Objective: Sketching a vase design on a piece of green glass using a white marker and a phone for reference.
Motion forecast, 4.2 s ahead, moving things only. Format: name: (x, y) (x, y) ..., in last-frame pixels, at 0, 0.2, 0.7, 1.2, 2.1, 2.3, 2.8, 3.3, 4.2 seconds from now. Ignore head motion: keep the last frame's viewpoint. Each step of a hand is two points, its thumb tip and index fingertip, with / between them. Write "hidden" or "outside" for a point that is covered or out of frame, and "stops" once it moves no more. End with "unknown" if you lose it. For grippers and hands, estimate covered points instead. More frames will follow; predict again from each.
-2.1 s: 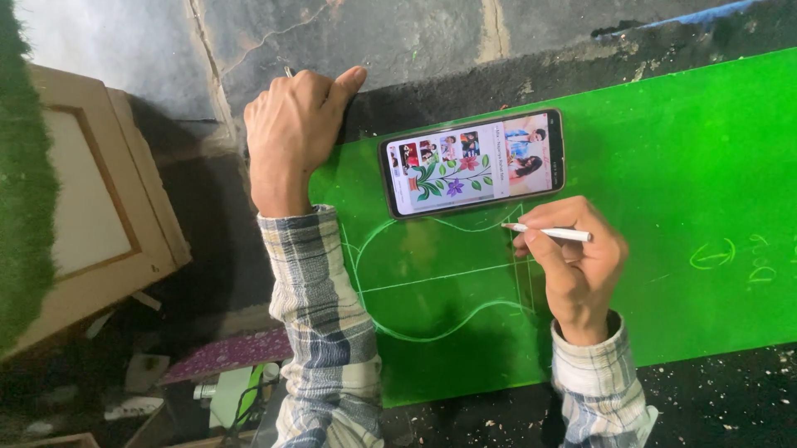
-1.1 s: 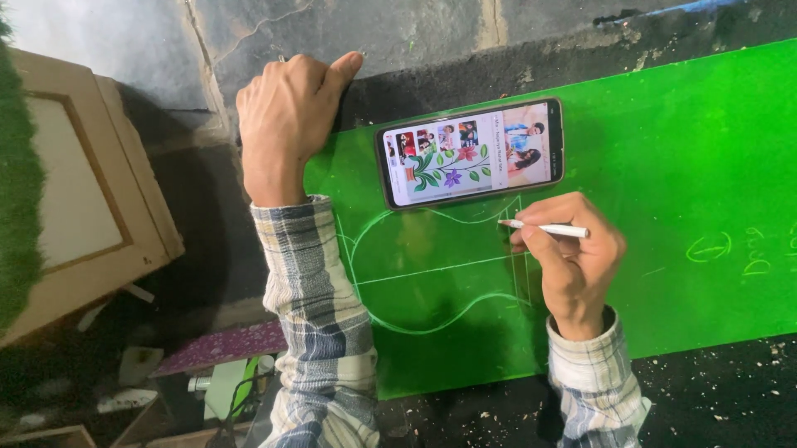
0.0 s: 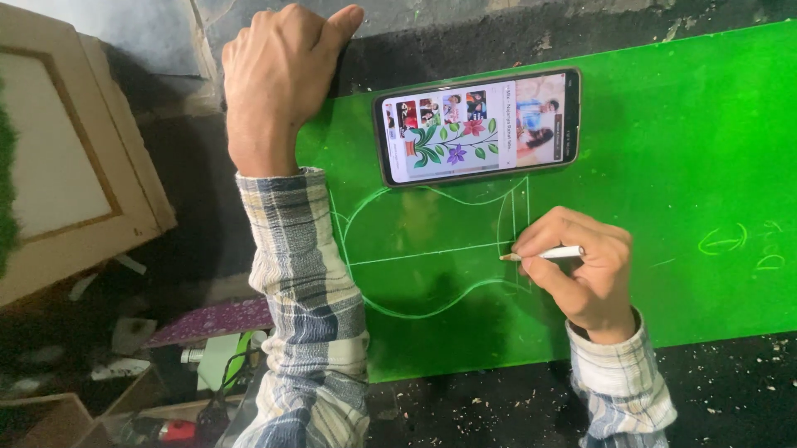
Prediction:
white marking pencil: (543, 254) (542, 261) (542, 269) (545, 275) (571, 252) (566, 257) (526, 261) (494, 224) (495, 232)
left hand: (355, 12)/(309, 59) (355, 12)/(306, 59) (345, 17)/(313, 35) (340, 15)/(315, 24) outside outside/(337, 0) outside/(329, 33) (350, 8)/(329, 50) (348, 2)/(330, 48)
right hand: (531, 251)/(528, 254) (530, 260)/(527, 262) (531, 274)/(527, 272) (534, 273)/(530, 273) (556, 253)/(556, 255) (550, 260)/(558, 245) (514, 255)/(518, 247) (483, 223)/(480, 218) (464, 220)/(453, 212)

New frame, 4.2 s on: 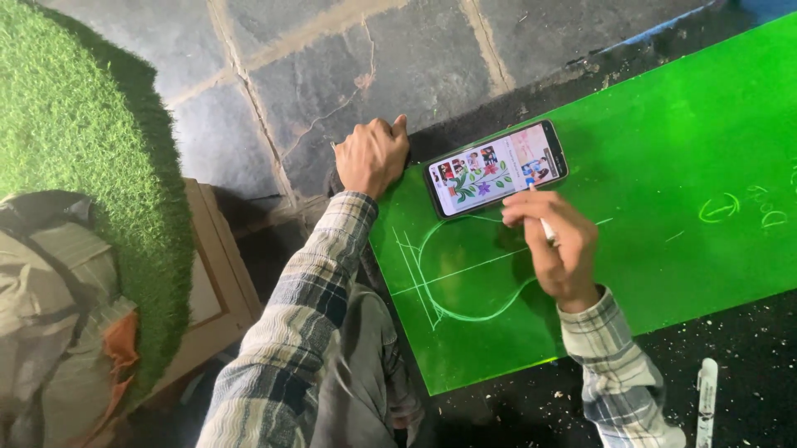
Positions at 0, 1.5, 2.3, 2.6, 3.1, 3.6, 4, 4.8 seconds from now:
white marking pencil: (542, 217) (522, 213) (513, 212) (518, 214) (515, 212) stops
left hand: (401, 116)/(387, 144) (397, 111)/(382, 137) (395, 109)/(383, 136) (395, 108)/(382, 135) (397, 107)/(382, 132) (398, 105)/(382, 131) (397, 104)/(382, 129) (395, 102)/(379, 123)
right hand: (521, 216)/(512, 213) (510, 218)/(509, 212) (504, 214)/(501, 210) (506, 216)/(503, 214) (504, 211)/(503, 209) stops

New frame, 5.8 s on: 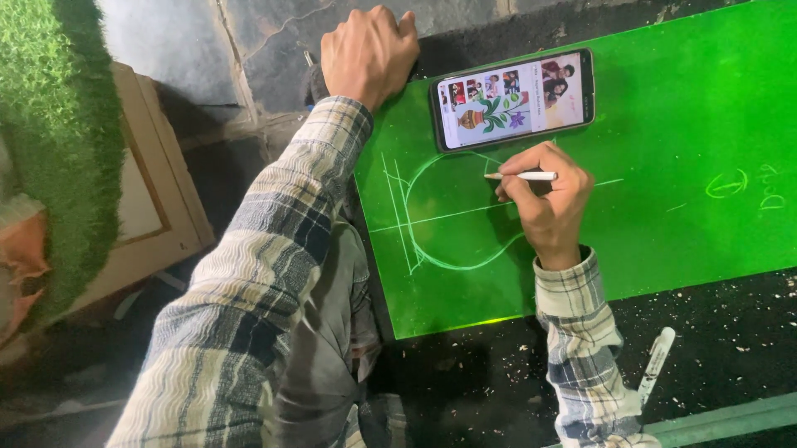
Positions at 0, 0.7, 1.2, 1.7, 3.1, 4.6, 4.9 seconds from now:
white marking pencil: (521, 175) (513, 194) (514, 207) (516, 220) (535, 162) (690, 128) (658, 132)
left hand: (408, 16)/(387, 44) (399, 10)/(385, 34) (391, 18)/(383, 40) (390, 20)/(383, 40) outside/(375, 27) outside/(379, 40) outside/(380, 38)
right hand: (513, 169)/(509, 173) (511, 192)/(503, 194) (510, 205)/(503, 207) (511, 219)/(508, 221) (529, 167)/(531, 157) (682, 129)/(685, 120) (650, 131)/(660, 124)

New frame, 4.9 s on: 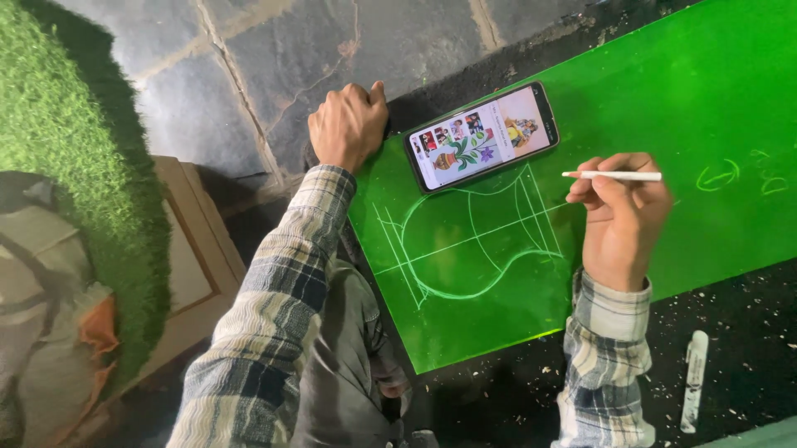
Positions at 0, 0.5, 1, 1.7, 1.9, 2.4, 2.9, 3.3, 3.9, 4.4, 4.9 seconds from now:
white marking pencil: (611, 175) (535, 192) (513, 189) (515, 190) (517, 196) (515, 189) (510, 194) (515, 188) (509, 198) (509, 197) (508, 204)
left hand: (378, 83)/(364, 117) (380, 81)/(365, 113) (388, 76)/(375, 105) (388, 76)/(376, 109) (389, 76)/(376, 108) (389, 76)/(376, 105) (385, 73)/(373, 106) (388, 74)/(375, 104) (385, 73)/(373, 106) (386, 72)/(373, 102) (405, 108)/(398, 90)
right hand: (605, 176)/(612, 168) (527, 189)/(529, 187) (500, 187)/(500, 186) (503, 185)/(502, 185) (505, 193)/(503, 193) (504, 186)/(501, 185) (500, 193)/(496, 195) (503, 183)/(502, 182) (503, 194)/(497, 196) (500, 197)/(494, 199) (495, 204)/(494, 205)

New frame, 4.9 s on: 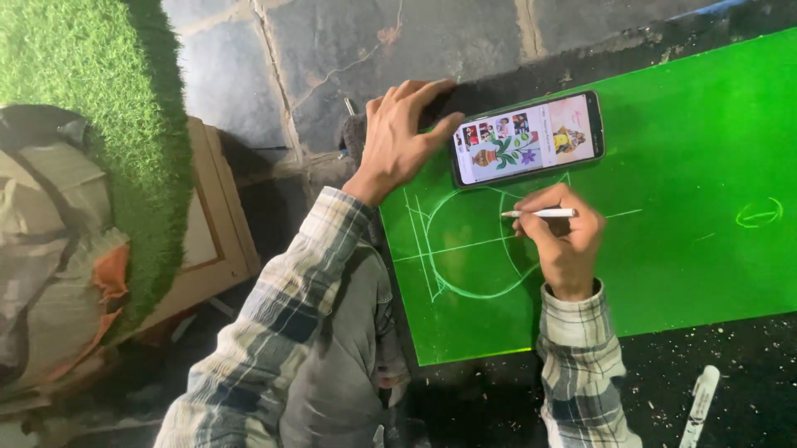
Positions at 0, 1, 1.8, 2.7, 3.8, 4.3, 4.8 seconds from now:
white marking pencil: (539, 213) (531, 199) (518, 192) (518, 193) (517, 196) (512, 199) (513, 205)
left hand: (447, 106)/(441, 88) (432, 79)/(417, 106) (427, 79)/(416, 105) (428, 79)/(415, 106) (426, 81)/(417, 96) stops
right hand: (526, 211)/(525, 211) (519, 198)/(524, 190) (509, 191)/(507, 191) (508, 190)/(507, 193) (510, 191)/(507, 193) (505, 194)/(503, 198) (508, 200)/(502, 203)

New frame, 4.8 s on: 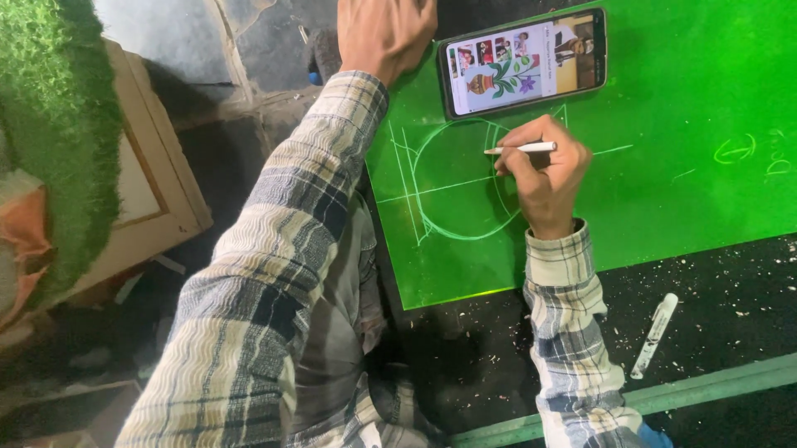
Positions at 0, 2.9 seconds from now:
white marking pencil: (521, 148) (517, 185)
left hand: outside/(411, 13) outside/(393, 7)
right hand: (516, 141)/(509, 145) (510, 181)/(510, 184)

